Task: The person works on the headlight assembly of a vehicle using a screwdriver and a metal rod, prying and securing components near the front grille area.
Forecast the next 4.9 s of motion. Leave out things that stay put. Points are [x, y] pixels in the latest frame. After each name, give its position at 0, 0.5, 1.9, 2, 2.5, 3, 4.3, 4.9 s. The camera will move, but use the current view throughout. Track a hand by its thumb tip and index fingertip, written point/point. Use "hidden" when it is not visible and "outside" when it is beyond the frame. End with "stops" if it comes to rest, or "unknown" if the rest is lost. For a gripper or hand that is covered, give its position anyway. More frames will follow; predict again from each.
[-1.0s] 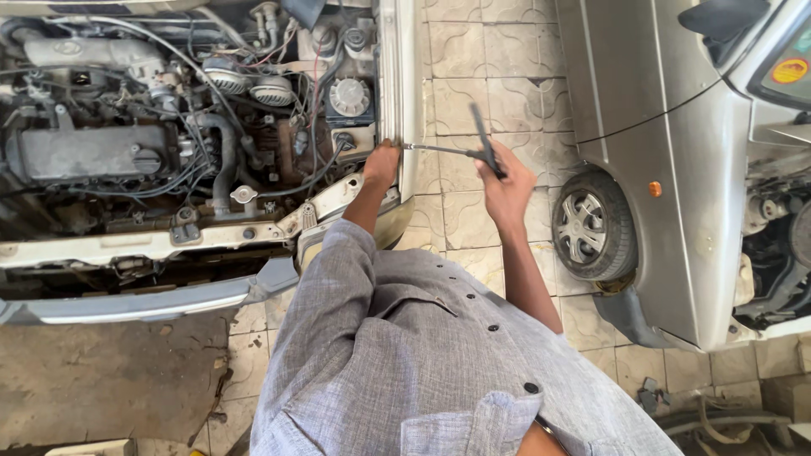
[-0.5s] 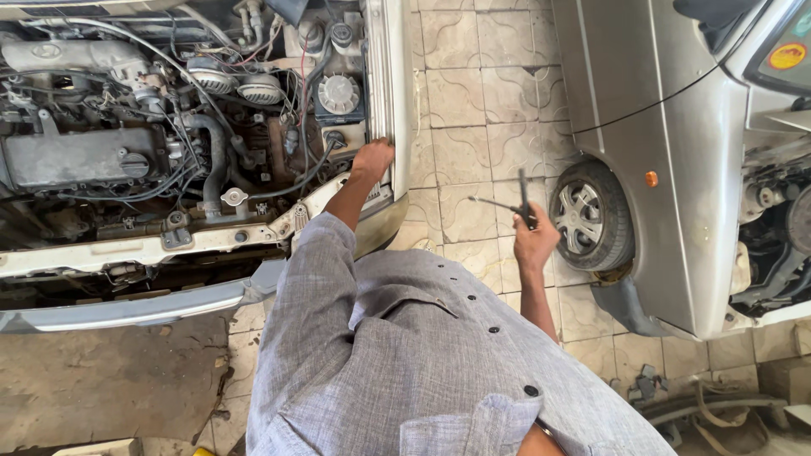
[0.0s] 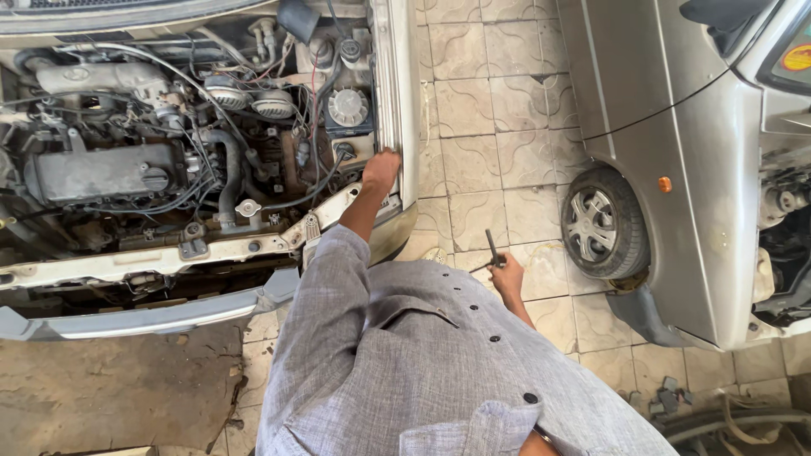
black T-handle socket wrench: [494, 257] [484, 272] stops
right hand: [485, 261]/[492, 252] [478, 280]/[486, 269] [482, 284]/[486, 276] stops

